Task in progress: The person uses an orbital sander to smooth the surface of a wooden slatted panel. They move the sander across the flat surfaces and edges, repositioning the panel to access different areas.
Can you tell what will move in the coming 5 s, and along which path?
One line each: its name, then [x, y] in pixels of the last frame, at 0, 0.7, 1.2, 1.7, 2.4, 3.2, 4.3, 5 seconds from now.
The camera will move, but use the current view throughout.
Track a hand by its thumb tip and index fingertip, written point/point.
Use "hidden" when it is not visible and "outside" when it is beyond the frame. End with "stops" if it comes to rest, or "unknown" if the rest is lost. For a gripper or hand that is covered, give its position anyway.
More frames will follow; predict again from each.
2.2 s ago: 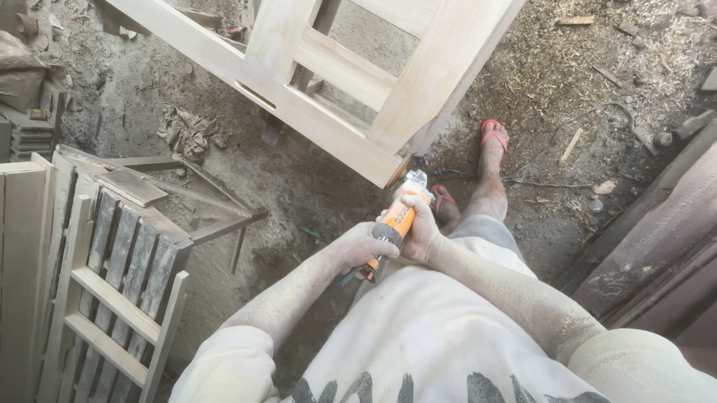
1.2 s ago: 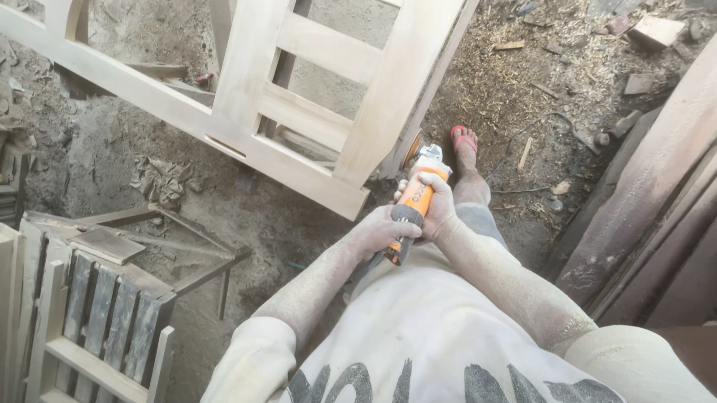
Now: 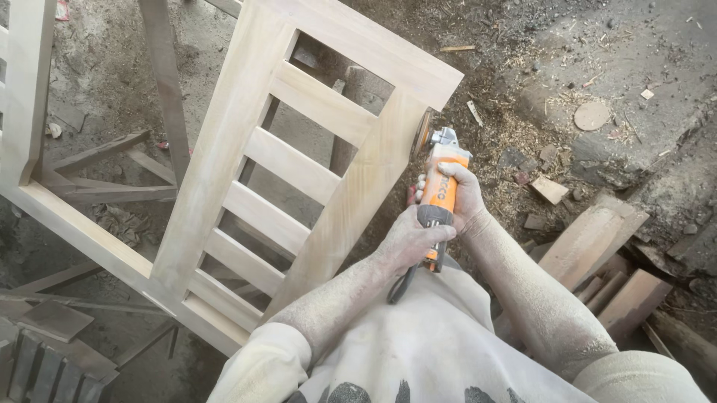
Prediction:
orange angle grinder with sanding disc: [439, 188] [424, 225] [436, 234] [438, 188] [432, 248] [431, 234] [428, 233] [430, 216]
black power cord: [398, 291] [386, 321] [386, 323] [393, 283] [403, 333] [392, 324] [385, 323] [384, 307]
left hand: [452, 228]/[449, 219] [436, 270]/[437, 267] [445, 279]/[445, 272] [450, 233]/[448, 227] [452, 292]/[450, 282] [447, 277]/[443, 268] [440, 276]/[436, 265] [442, 258]/[440, 254]
right hand: [443, 162]/[428, 162] [425, 200]/[414, 199] [437, 207]/[427, 205] [442, 163]/[430, 167] [431, 218]/[421, 219] [430, 206]/[421, 206] [428, 206]/[419, 206] [432, 190]/[422, 190]

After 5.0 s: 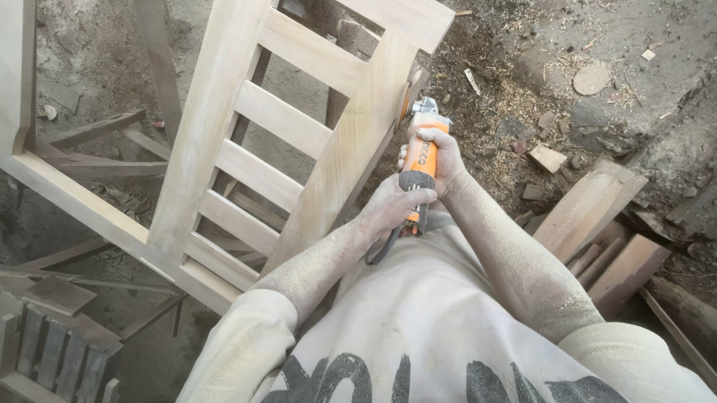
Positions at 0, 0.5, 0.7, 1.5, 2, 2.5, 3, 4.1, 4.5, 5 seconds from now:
orange angle grinder with sanding disc: [420, 156] [427, 128] [423, 142] [371, 215] [397, 175] [430, 146] [466, 61] [491, 61] [489, 25] [240, 211]
black power cord: [376, 255] [381, 227] [383, 241] [309, 284] [334, 248] [362, 227] [398, 147] [413, 162] [391, 221] [299, 302]
left hand: [432, 194]/[430, 193] [437, 167]/[435, 166] [434, 186]/[432, 187] [367, 253]/[366, 252] [395, 213]/[392, 210] [427, 186]/[426, 181] [467, 99]/[466, 100] [482, 112]/[478, 106] [348, 284]/[340, 290] [288, 238]/[292, 220]
right hand: [422, 131]/[411, 134] [431, 102]/[418, 104] [424, 118]/[412, 120] [379, 192]/[362, 199] [403, 150]/[384, 159] [433, 126]/[420, 130] [469, 42]/[454, 43] [502, 44]/[493, 40] outside/[472, 2] [210, 213]/[214, 206]

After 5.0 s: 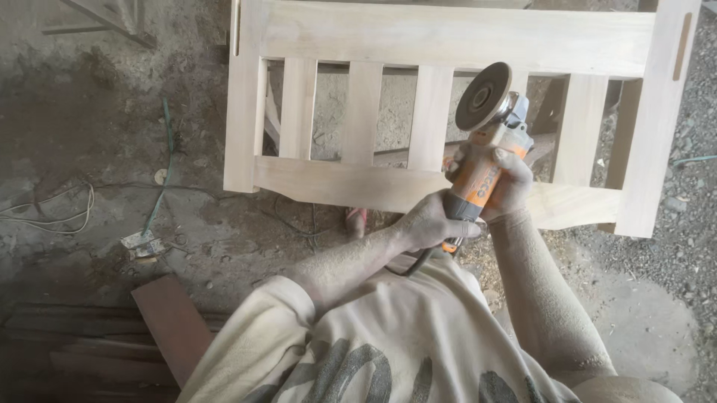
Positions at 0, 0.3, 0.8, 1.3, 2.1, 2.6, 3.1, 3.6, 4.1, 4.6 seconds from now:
orange angle grinder with sanding disc: [482, 174] [563, 180] [655, 210] [656, 183] [666, 142] [658, 193] [656, 208] [667, 143] [662, 190] [591, 211]
black power cord: [409, 270] [485, 274] [520, 277] outside [650, 306] [685, 329] [673, 328] [655, 310] [669, 351] [563, 354]
left hand: [478, 234]/[473, 217] [532, 266]/[526, 235] [442, 262]/[432, 259] outside outside outside outside outside outside outside
right hand: [495, 159]/[473, 143] [550, 175]/[553, 161] [645, 212]/[643, 203] [638, 181]/[638, 172] [655, 142]/[655, 133] [643, 194]/[642, 183] [638, 210]/[636, 198] [651, 145]/[654, 136] [645, 190]/[643, 179] [576, 211]/[576, 196]

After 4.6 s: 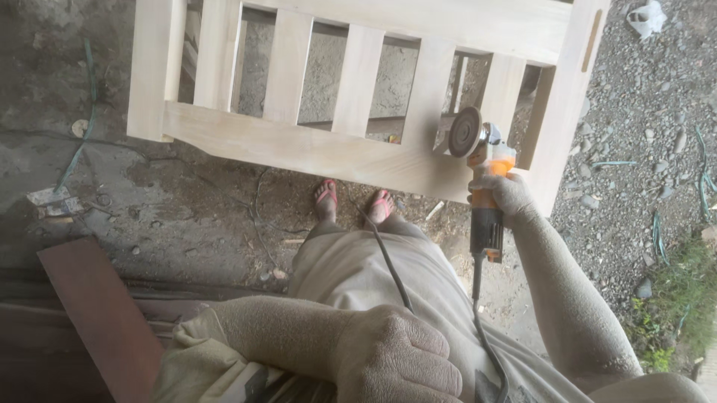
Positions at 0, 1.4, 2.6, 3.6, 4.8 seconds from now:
orange angle grinder with sanding disc: [488, 186] [472, 143] [394, 147] [394, 139] [309, 130]
black power cord: [406, 300] [344, 257] [283, 309] [202, 230] [79, 282]
left hand: outside/[462, 396] [367, 368]/[394, 355] outside/[323, 401] [195, 328]/[217, 320] [65, 387]/[85, 375]
right hand: [474, 184]/[480, 172] [451, 145]/[461, 140] [378, 144]/[389, 138] [374, 139]/[387, 136] [290, 128]/[310, 123]

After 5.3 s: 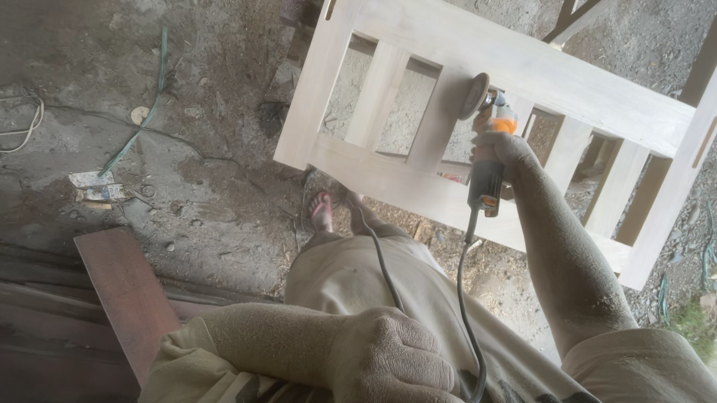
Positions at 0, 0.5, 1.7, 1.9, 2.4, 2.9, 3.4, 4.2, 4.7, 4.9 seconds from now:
orange angle grinder with sanding disc: [491, 146] [474, 187] [417, 150] [424, 129] [422, 138] [400, 183] [382, 172] [309, 144] [324, 119] [331, 96]
black power cord: [398, 302] [368, 335] [304, 344] [323, 305] [315, 289] [195, 334] [305, 268] [287, 240] [299, 208] [305, 185]
left hand: [417, 396]/[435, 387] outside outside outside/[379, 389] [328, 402]/[359, 376] outside [285, 197]/[321, 219] [316, 192]/[314, 191] [327, 163]/[321, 162] [334, 140]/[328, 140]
right hand: [477, 141]/[483, 139] [461, 183]/[466, 182] [405, 142]/[408, 136] [410, 121]/[415, 112] [404, 134]/[411, 133] [381, 181]/[398, 177] [382, 161]/[374, 154] [299, 139]/[296, 137] [316, 113]/[311, 109] [324, 90]/[319, 87]

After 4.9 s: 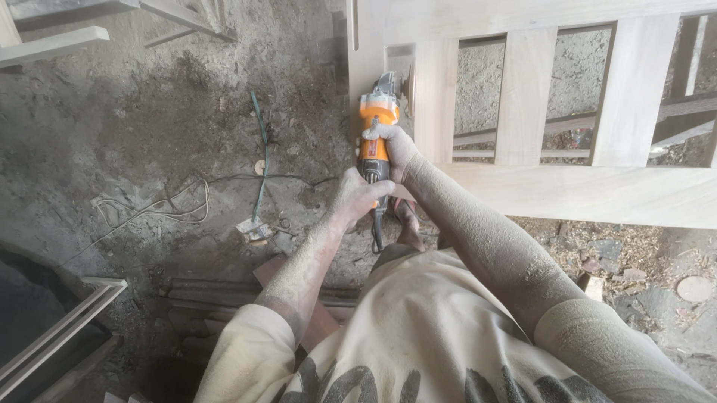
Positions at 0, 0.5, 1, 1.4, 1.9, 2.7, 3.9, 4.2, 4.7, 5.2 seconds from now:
orange angle grinder with sanding disc: [375, 139] [375, 125] [373, 190] [372, 200] [420, 198] [477, 147] [472, 198] [484, 199] [582, 198] [607, 149]
black power cord: [378, 235] [380, 224] [375, 283] [381, 288] [435, 298] [477, 253] [470, 299] [490, 304] [580, 311] [604, 267]
left hand: [390, 185]/[386, 184] [391, 172]/[386, 172] [388, 237]/[386, 234] [388, 246]/[391, 241] [445, 254]/[438, 247] [500, 196]/[493, 201] [492, 245]/[483, 246] [509, 252]/[502, 244] [614, 257]/[599, 253] [642, 205]/[626, 210]
right hand: [367, 136]/[363, 131] [366, 122]/[363, 119] [364, 185]/[363, 180] [366, 192]/[365, 185] [406, 191]/[402, 183] [463, 138]/[456, 137] [459, 181]/[451, 177] [468, 188]/[459, 181] [566, 187]/[553, 186] [584, 139]/[568, 138]

